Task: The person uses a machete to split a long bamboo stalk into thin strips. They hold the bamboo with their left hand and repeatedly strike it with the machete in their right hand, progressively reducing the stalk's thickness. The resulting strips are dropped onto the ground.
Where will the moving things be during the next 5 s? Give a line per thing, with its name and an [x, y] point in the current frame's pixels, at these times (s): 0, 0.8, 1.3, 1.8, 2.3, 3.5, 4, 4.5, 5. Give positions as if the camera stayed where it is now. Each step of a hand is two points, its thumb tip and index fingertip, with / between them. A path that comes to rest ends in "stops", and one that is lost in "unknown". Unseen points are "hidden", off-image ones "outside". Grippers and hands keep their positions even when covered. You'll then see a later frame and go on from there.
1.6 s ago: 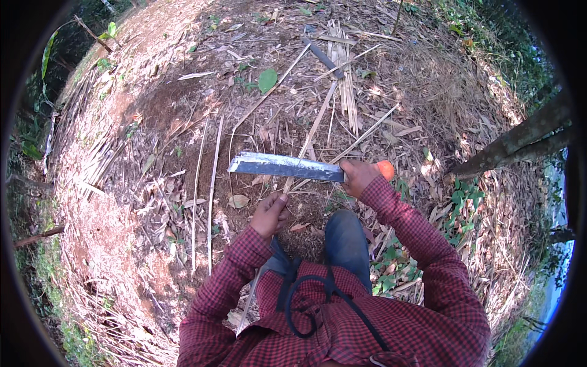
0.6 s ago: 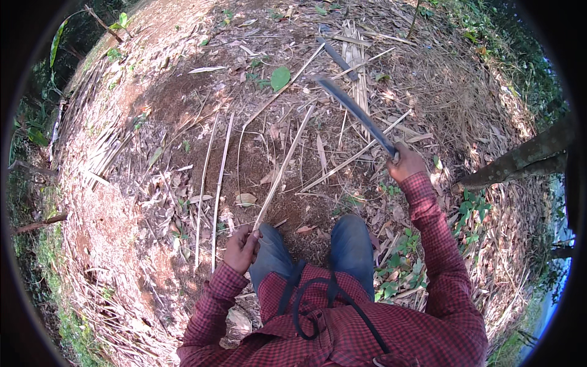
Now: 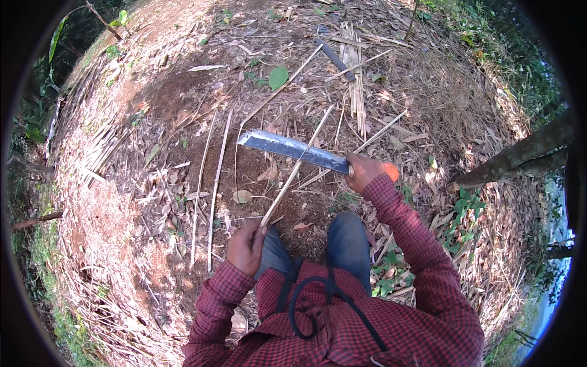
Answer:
machete with orange handle: [314, 156] [300, 187] [334, 141] [398, 154] [376, 214] [364, 172] [357, 138] [341, 133] [323, 120]
thin bamboo strip: [282, 193] [267, 191] [272, 201] [236, 187] [229, 196] stops
long bamboo strip: [359, 150] [359, 150] [359, 150] [359, 150] [366, 138] [376, 147] [362, 120] [302, 62] [255, 86]
left hand: [263, 231]/[262, 225] [253, 213]/[251, 211] [253, 231]/[251, 227] [208, 243]/[208, 241] [302, 189]/[299, 180] [246, 229]/[252, 230] [283, 223]/[288, 228] [204, 86]/[210, 78] [167, 15]/[196, 19]
right hand: [349, 176]/[353, 161] [338, 201]/[341, 187] [361, 171]/[366, 156] [397, 178]/[404, 172] [372, 238]/[379, 236] [350, 171]/[344, 172] [338, 152]/[329, 152] [315, 163]/[322, 162] [319, 157]/[330, 152]

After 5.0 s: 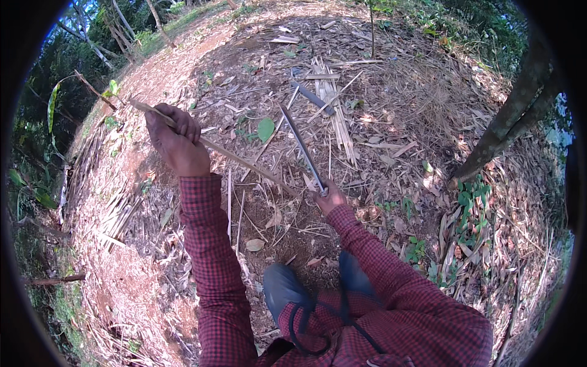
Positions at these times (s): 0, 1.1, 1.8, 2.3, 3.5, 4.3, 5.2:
machete with orange handle: [309, 161] [294, 196] [315, 205] [321, 204] [298, 200] [291, 201] [309, 212]
long bamboo strip: [229, 155] [239, 161] [245, 152] [257, 125] [178, 176] [205, 178] [223, 156]
left hand: [152, 112]/[174, 110] [151, 149]/[178, 146] [127, 124]/[149, 128] [132, 110]/[151, 111] [127, 179]/[142, 172] [116, 186]/[135, 179] [132, 133]/[149, 128]
right hand: [312, 196]/[323, 188] [302, 213]/[311, 216] [322, 218]/[330, 220] [324, 212]/[335, 224] [304, 213]/[313, 216] [303, 221]/[313, 225] [311, 220]/[322, 230]

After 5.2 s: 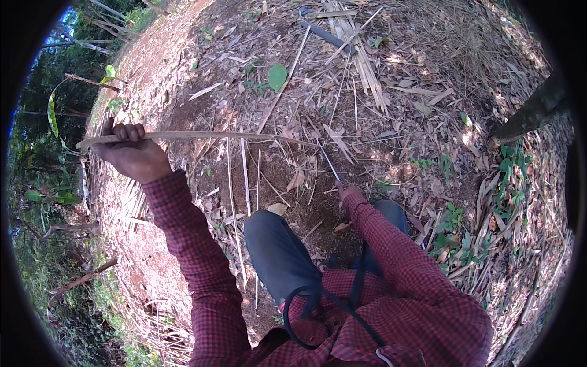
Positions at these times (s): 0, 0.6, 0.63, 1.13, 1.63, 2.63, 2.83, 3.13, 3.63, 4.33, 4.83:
machete with orange handle: [333, 170] [287, 155] [286, 158] [306, 157] [282, 170] [330, 158] [326, 158] [325, 157] [339, 160] [347, 139] [285, 158]
long bamboo strip: [206, 134] [196, 147] [195, 149] [198, 153] [197, 169] [206, 125] [207, 126] [212, 125] [212, 145] [209, 89] [268, 176]
left hand: [91, 143]/[110, 127] [94, 163]/[122, 156] [95, 167]/[123, 160] [97, 185]/[125, 179] [98, 205]/[125, 199] [92, 126]/[121, 126] [89, 125]/[118, 126] [91, 122]/[122, 123] [255, 135]/[229, 145] [207, 132]/[213, 133] [266, 174]/[278, 181]
right hand: [335, 180]/[348, 190] [301, 180]/[313, 184] [302, 183]/[315, 186] [322, 176]/[333, 181] [311, 191]/[322, 190] [340, 168]/[355, 173] [340, 168]/[355, 171] [339, 169]/[353, 175] [348, 168]/[361, 174] [356, 161]/[367, 167] [325, 183]/[340, 160]

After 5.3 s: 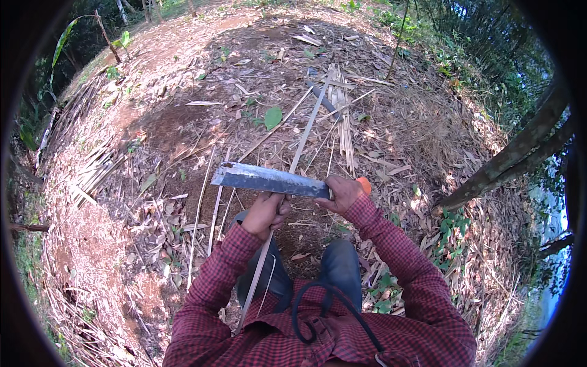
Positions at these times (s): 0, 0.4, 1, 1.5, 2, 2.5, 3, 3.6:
machete with orange handle: [287, 183] [296, 171] [376, 119] [292, 195] [294, 192] [359, 132] [353, 141] [348, 127]
long bamboo strip: [287, 183] [287, 187] [299, 202] [288, 181] [289, 179] [300, 194] [306, 194] [291, 188]
left hand: [283, 191]/[289, 198] [281, 197]/[289, 206] [262, 254]/[269, 266] [274, 206]/[274, 202] [275, 210]/[276, 207] [263, 253]/[267, 250] [301, 205]/[306, 205] [265, 234]/[269, 245]
right hand: [316, 202]/[329, 187] [324, 193]/[338, 179] [387, 146]/[394, 149] [317, 215]/[332, 201] [320, 209]/[335, 196] [370, 154]/[383, 158] [327, 165]/[335, 165] [345, 161]/[355, 164]

